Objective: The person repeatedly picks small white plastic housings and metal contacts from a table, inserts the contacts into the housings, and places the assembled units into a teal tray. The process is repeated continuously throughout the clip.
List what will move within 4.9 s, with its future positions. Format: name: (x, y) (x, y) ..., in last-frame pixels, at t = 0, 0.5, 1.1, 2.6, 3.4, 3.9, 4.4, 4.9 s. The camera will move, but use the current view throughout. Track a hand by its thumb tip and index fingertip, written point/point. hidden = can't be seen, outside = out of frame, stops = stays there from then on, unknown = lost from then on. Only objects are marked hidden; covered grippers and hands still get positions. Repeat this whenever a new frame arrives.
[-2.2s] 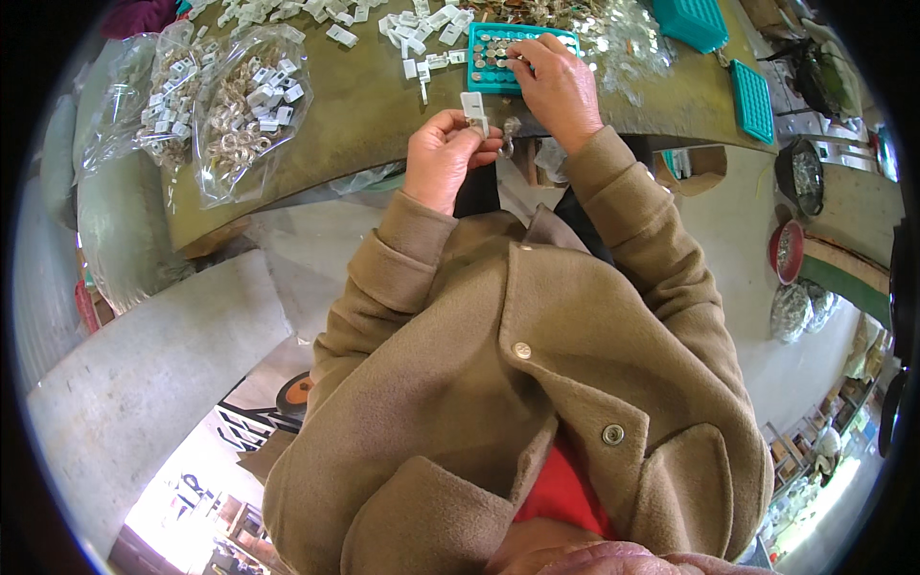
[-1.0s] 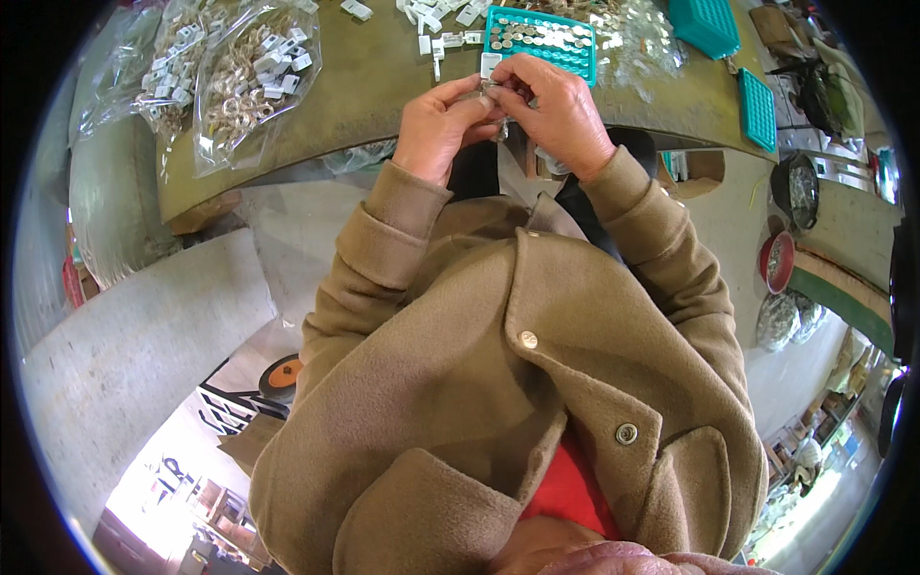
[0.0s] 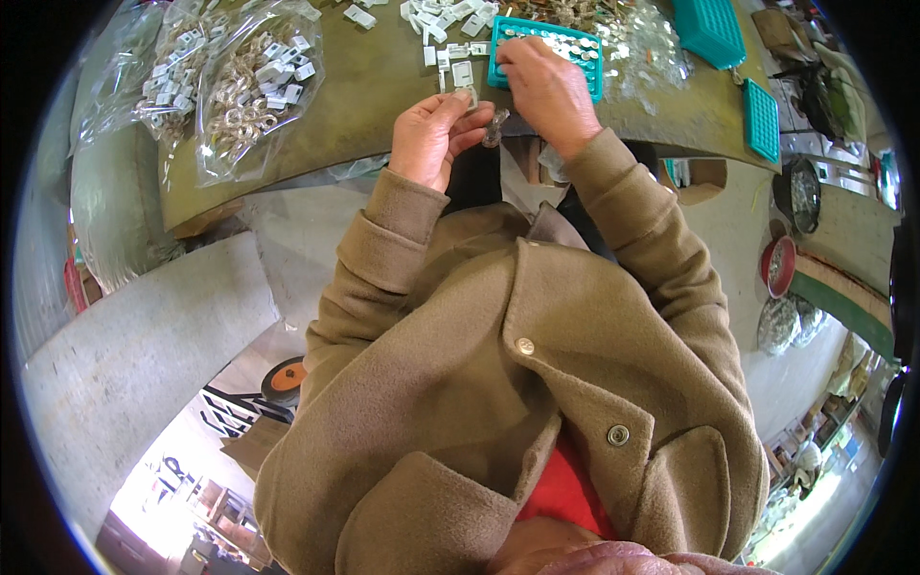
white plastic housing with coiled LED wire: (464, 83) (495, 88) (513, 94) (558, 157) (556, 144) (558, 143) (566, 137) (551, 138)
left hand: (463, 93)/(473, 97) (492, 108)/(501, 100) (502, 114)/(508, 97) (540, 138)/(552, 148) (550, 135)/(566, 147) (549, 133)/(568, 145) (554, 125)/(570, 141) (542, 127)/(551, 142)
right hand: (506, 66)/(505, 58) (513, 99)/(511, 89) (518, 95)/(522, 89) (557, 168)/(558, 136) (609, 138)/(616, 110) (625, 129)/(624, 123) (583, 136)/(583, 129) (571, 138)/(570, 130)

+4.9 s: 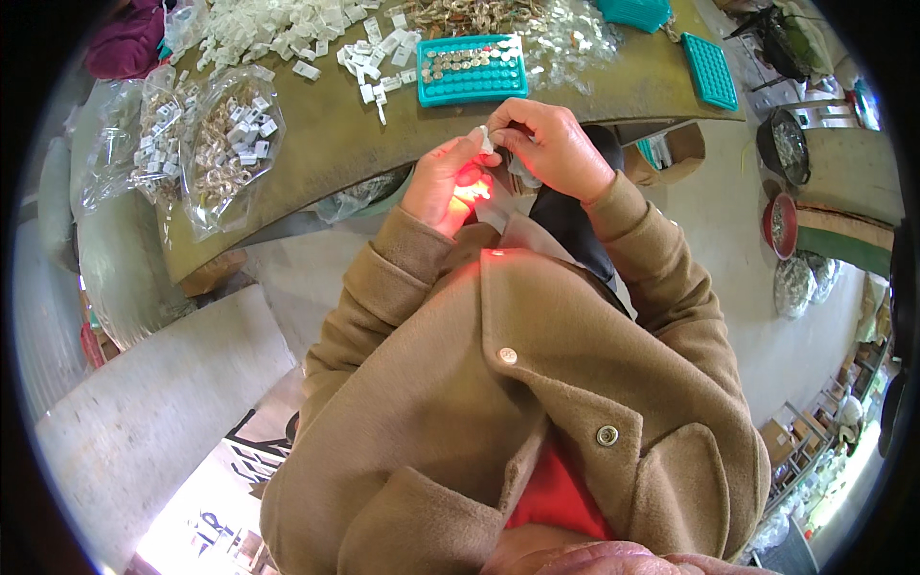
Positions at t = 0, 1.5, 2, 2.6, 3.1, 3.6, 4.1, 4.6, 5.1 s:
white plastic housing with coiled LED wire: (484, 141) (432, 137) (404, 143) (372, 161) (401, 195) (416, 203) (430, 211) (426, 200) (421, 188)
white hinged plastic housing: (379, 101) (379, 101) (379, 101) (379, 101) (379, 101) (379, 101) (379, 101) (377, 99) (423, 123)
coiled LED wire with small circuit board: hidden (490, 14) (405, 8) (388, 54) (408, 128) (423, 122) (442, 124) (436, 128) (482, 149)
left hand: (473, 133)/(487, 145) (445, 104)/(458, 102) (410, 108)/(423, 105) (365, 121)/(374, 113) (406, 130)/(410, 126) (422, 129)/(419, 124) (434, 151)/(436, 146) (380, 110)/(367, 121) (407, 130)/(410, 114)
right hand: (502, 136)/(501, 129) (511, 9)/(509, 7) (433, 4)/(428, 1) (405, 39)/(401, 32) (423, 119)/(409, 115) (431, 121)/(432, 119) (452, 118)/(453, 116) (441, 129)/(445, 131) (445, 109)/(450, 115)

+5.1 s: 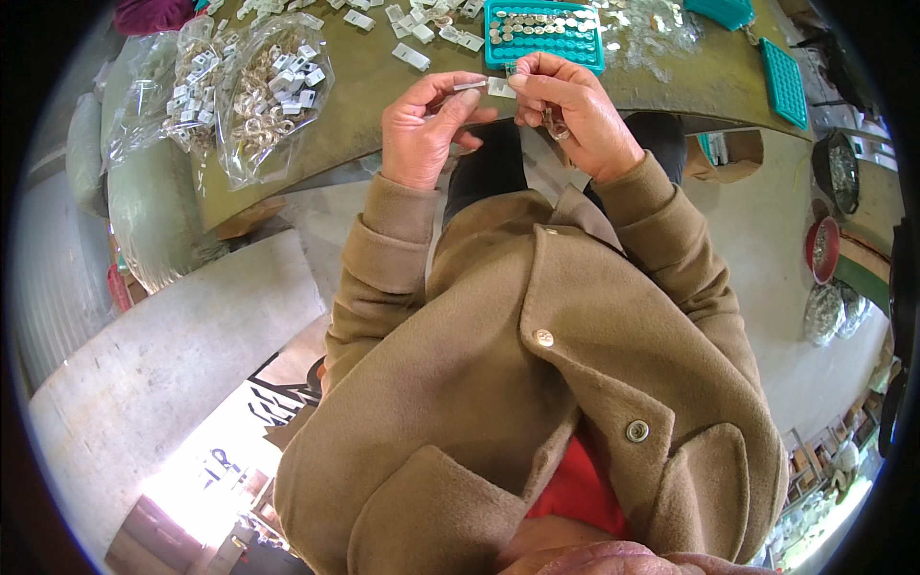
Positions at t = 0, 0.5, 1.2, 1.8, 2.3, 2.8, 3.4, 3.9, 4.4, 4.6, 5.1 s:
white plastic housing with coiled LED wire: (480, 154) (477, 141) (480, 145) (483, 160) (479, 154) (488, 168) (461, 144) (471, 121) (471, 130) (464, 125) (463, 127)
white hinged plastic housing: (490, 86) (488, 77) (490, 65) (492, 68) (495, 73) (474, 80) (481, 80) (468, 66) (476, 69) (473, 63) (475, 59)
coiled LED wire with small circuit board: (553, 124) (541, 134) (519, 140) (528, 143) (536, 145) (507, 90) (514, 89) (519, 89) (516, 106) (511, 103) (506, 97)
left hand: (472, 92)/(476, 75) (482, 90)/(487, 80) (486, 86)/(480, 60) (483, 88)/(483, 64) (494, 90)/(492, 79) (471, 84)/(482, 74) (463, 84)/(479, 79) (474, 78)/(481, 73) (476, 83)/(488, 77) (470, 76)/(481, 72) (472, 75)/(478, 68)
right hand: (517, 75)/(521, 82) (525, 80)/(519, 89) (504, 87)/(503, 88) (510, 86)/(508, 95) (506, 94)/(504, 95) (520, 90)/(517, 72) (519, 93)/(526, 82) (542, 26)/(540, 23) (514, 40)/(509, 34) (509, 40)/(501, 36) (501, 51)/(507, 40)

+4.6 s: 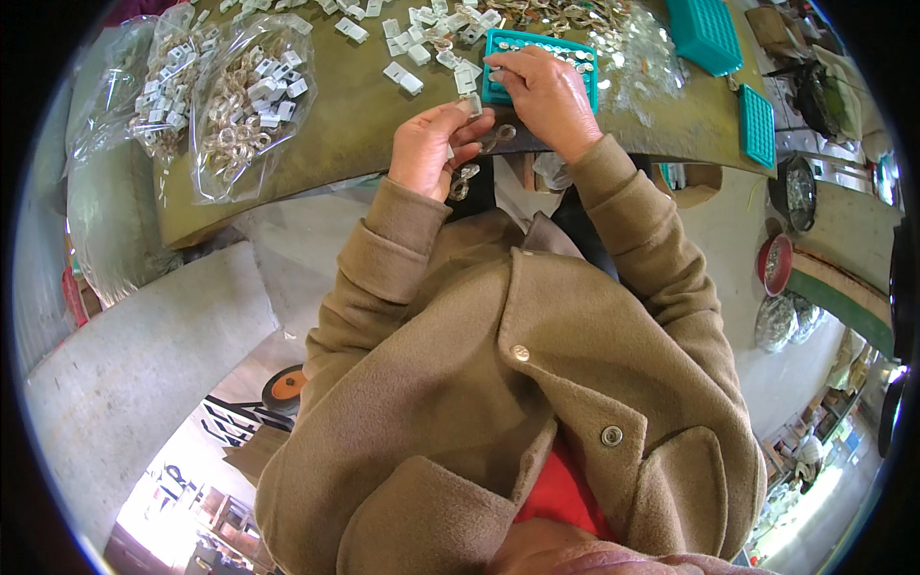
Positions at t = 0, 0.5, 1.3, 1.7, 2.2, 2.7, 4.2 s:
white plastic housing with coiled LED wire: (451, 155) (450, 158) (449, 151) (445, 154) (466, 187) (462, 195) (502, 195)
white hinged plastic housing: (469, 93) (472, 89) (471, 88) (465, 86) (486, 93) (505, 98) (540, 164)
coiled LED wire with small circuit board: (500, 137) (496, 131) (491, 134) (488, 133) (496, 145) hidden (540, 190)
left hand: (464, 106)/(473, 102) (467, 105)/(471, 97) (464, 98)/(470, 102) (459, 99)/(467, 100) (482, 111)/(488, 104) (490, 123)/(492, 104) (519, 138)/(530, 157)
right hand: (507, 72)/(498, 66) (500, 84)/(507, 74) (507, 63)/(500, 54) (508, 65)/(502, 57) (501, 102)/(498, 94) (505, 109)/(512, 88) (542, 172)/(541, 145)

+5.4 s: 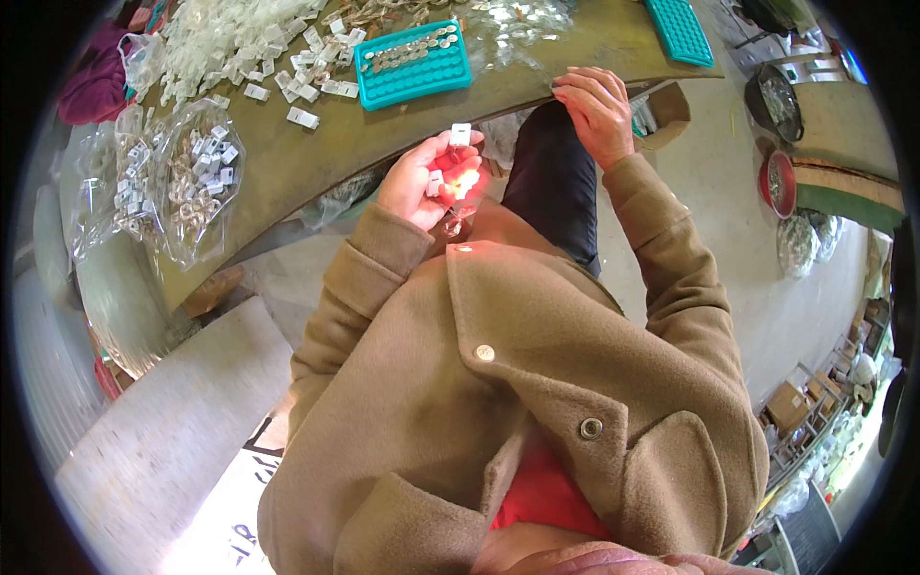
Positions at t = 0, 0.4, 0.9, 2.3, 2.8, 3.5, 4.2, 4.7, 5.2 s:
white plastic housing with coiled LED wire: (434, 183) (421, 179) (409, 180) (325, 176) hidden hidden hidden hidden hidden
white hinged plastic housing: (460, 137) (442, 128) (432, 132) (324, 125) (183, 148) hidden hidden hidden hidden
coiled LED wire with small circuit board: (461, 183) (441, 177) (434, 181) (337, 174) hidden hidden hidden hidden hidden
coiled LED wire with small circuit board: hidden hidden hidden hidden hidden (304, 99) (301, 107) (299, 111) (319, 114)
left hand: (443, 130)/(471, 134) (425, 123)/(447, 132) (416, 124)/(437, 135) (311, 122)/(332, 107) (182, 144)/(170, 139) (301, 98)/(310, 97) (293, 111)/(291, 101) (288, 117)/(297, 109) (278, 122)/(289, 113)
right hand: (562, 92)/(561, 80) (474, 118)/(460, 111) (448, 126)/(447, 118) (360, 90)/(369, 86) (344, 57)/(342, 53) (308, 87)/(306, 79) (310, 101)/(305, 94) (308, 106)/(302, 97) (329, 99)/(324, 89)

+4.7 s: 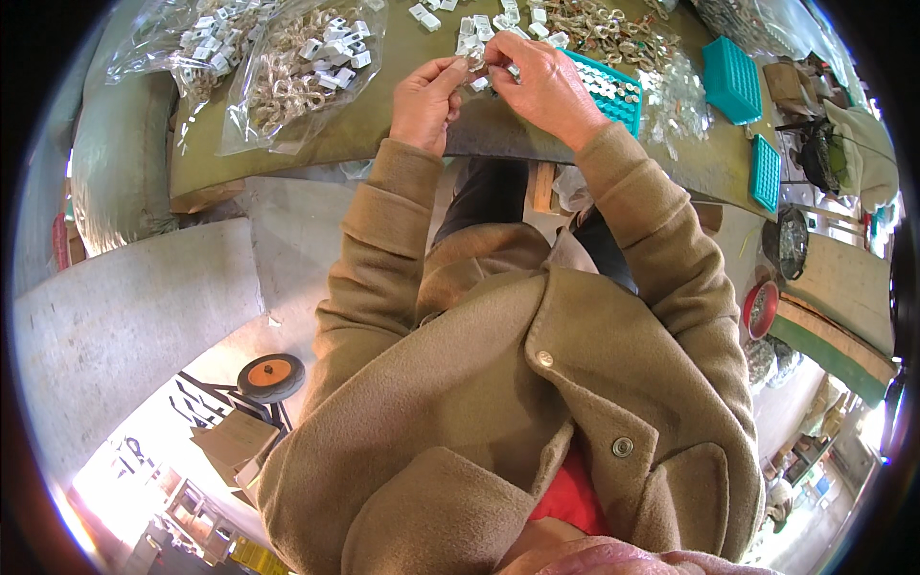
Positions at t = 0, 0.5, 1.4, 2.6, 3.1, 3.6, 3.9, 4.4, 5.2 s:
coiled LED wire with small circuit board: (479, 66) (489, 81) (541, 153) (572, 143) (563, 155) (552, 184) (568, 181) stops
white hinged plastic housing: hidden hidden (480, 57) (480, 57) (480, 57) (452, 75) (494, 75) (559, 129) (571, 115)
left hand: (462, 63)/(469, 61) (449, 62)/(460, 60) (539, 126)/(545, 127) (583, 147)/(579, 144) (488, 69)/(483, 74) (456, 63)/(446, 74) (509, 90)/(493, 86) (551, 148)/(557, 128) (562, 139)/(564, 113)
right hand: (496, 69)/(497, 58) (506, 74)/(506, 61) (576, 135)/(565, 120) (595, 145)/(596, 143) (592, 139)/(593, 140) (556, 155)/(558, 156) (567, 140)/(568, 141) (578, 145)/(577, 145) (580, 145)/(575, 145)

